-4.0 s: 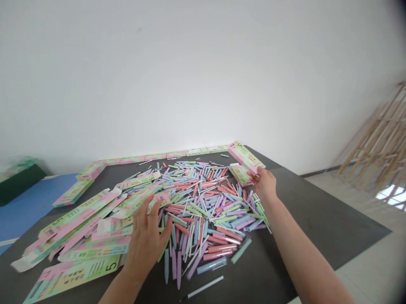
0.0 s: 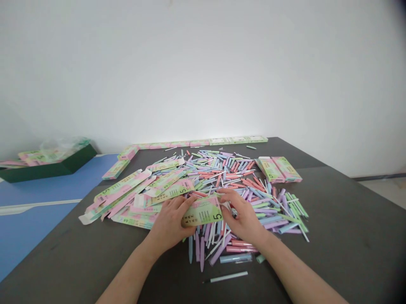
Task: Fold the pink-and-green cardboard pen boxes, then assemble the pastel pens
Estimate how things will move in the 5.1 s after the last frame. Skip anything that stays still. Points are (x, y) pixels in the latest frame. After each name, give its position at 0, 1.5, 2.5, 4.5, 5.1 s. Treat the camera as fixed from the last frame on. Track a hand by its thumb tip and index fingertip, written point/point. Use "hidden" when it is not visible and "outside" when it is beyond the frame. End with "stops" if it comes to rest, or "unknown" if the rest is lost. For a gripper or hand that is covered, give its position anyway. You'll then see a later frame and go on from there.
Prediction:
pink-and-green pen box: (193, 212) (198, 211) (201, 212) (335, 199) (331, 202)
right hand: (226, 208)/(220, 206) (224, 206)/(220, 186) (228, 203)/(220, 190) (346, 206)/(342, 206) (338, 208)/(340, 213)

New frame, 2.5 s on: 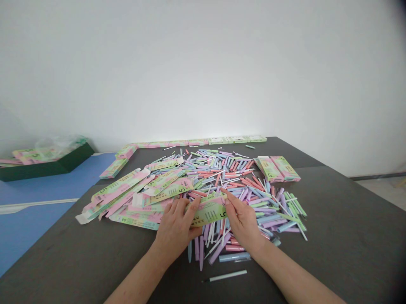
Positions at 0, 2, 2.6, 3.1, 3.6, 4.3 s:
pink-and-green pen box: (200, 211) (331, 197) (327, 201) stops
pink-and-green pen box: (164, 182) (164, 182) (164, 182) (165, 181) (173, 185) (193, 212)
right hand: (227, 203)/(219, 190) (343, 205)/(339, 205) (335, 207)/(337, 212) (301, 197)/(314, 189) (206, 208)/(204, 184) (203, 232)/(203, 197)

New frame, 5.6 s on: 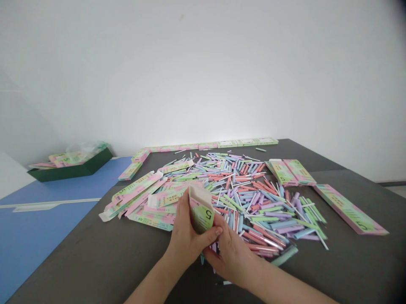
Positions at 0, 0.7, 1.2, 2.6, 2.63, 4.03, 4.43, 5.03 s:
pink-and-green pen box: (203, 218) (203, 222) (207, 224) (203, 225) (203, 225) (355, 193) (355, 205) (344, 202)
pink-and-green pen box: (171, 198) (171, 198) (171, 198) (171, 198) (171, 198) (171, 198) (171, 198) (184, 192)
left hand: (214, 224)/(190, 188) (215, 229)/(210, 203) (214, 232)/(216, 206) (214, 227)/(213, 202) (213, 226)/(213, 202) (184, 195)/(176, 177) (177, 194)/(170, 177) (176, 197)/(167, 181)
right hand: (209, 244)/(205, 213) (222, 214)/(215, 202) (224, 217)/(215, 198) (214, 229)/(211, 197) (213, 230)/(211, 198) (369, 208)/(376, 209) (372, 219)/(375, 219) (342, 217)/(357, 208)

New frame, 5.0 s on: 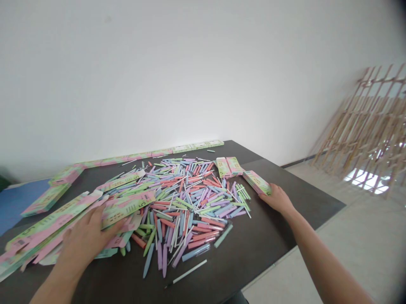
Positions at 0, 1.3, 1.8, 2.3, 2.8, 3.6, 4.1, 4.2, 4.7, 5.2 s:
pink-and-green pen box: (126, 209) (143, 215) (150, 225) (136, 235) (140, 239) (136, 238) (139, 235) stops
left hand: (121, 217)/(107, 202) (139, 227)/(126, 207) (156, 233)/(147, 212) (139, 229)/(137, 226) (153, 238)/(149, 239) (161, 239)/(156, 217) (165, 240)/(158, 216) (167, 240)/(160, 216) (166, 235)/(157, 212) (168, 234)/(158, 212)
right hand: (261, 194)/(268, 186) (175, 206)/(171, 199) (170, 231)/(164, 218) (176, 235)/(165, 237) (178, 232)/(166, 234) (172, 247)/(156, 224) (170, 241)/(158, 224) (171, 238)/(159, 226) (173, 220)/(165, 207) (165, 224)/(156, 208)

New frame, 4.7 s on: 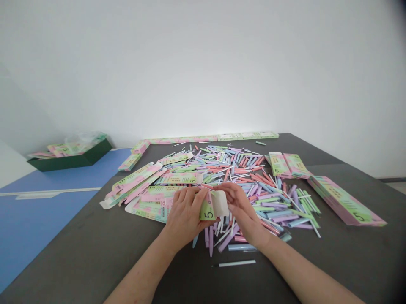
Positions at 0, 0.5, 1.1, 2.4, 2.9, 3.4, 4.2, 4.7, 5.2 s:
pink-and-green pen box: (200, 208) (201, 209) (199, 211) hidden hidden (358, 194) stops
pink-and-green pen box: (161, 193) (161, 193) (161, 193) (161, 193) (161, 193) (166, 196) (167, 194) (165, 189) (177, 188)
pastel green pen: hidden hidden hidden (197, 218) (197, 218) (197, 218) (197, 218) (193, 271) (195, 240)
left hand: (215, 216)/(208, 192) (216, 216)/(209, 193) (209, 211)/(212, 196) (192, 190)/(187, 175) (182, 187)/(179, 174) (166, 196)/(170, 182) (173, 201)/(173, 185) (174, 196)/(169, 180) (182, 196)/(180, 180)
right hand: (228, 205)/(219, 190) (217, 206)/(209, 189) (212, 218)/(219, 187) unknown

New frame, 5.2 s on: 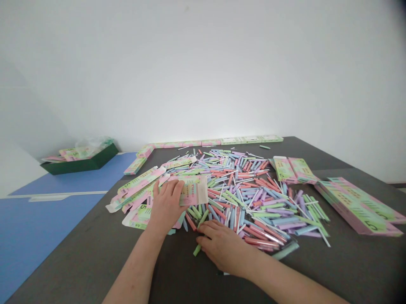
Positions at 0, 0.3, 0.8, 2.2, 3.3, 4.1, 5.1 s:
pink-and-green pen box: (183, 193) (186, 199) (194, 205) (215, 193) (213, 205) (212, 202) (211, 209)
left hand: (187, 200)/(185, 184) (196, 204)/(192, 188) (211, 214)/(204, 192) (214, 214)/(203, 192) (205, 211)/(212, 191) (205, 212)/(207, 193) (208, 220)/(215, 196)
right hand: (203, 248)/(198, 244) (219, 217)/(216, 212) (224, 214)/(218, 199) (231, 192)/(236, 190) (222, 204)/(216, 193) (222, 207)/(217, 200) (233, 197)/(223, 193)

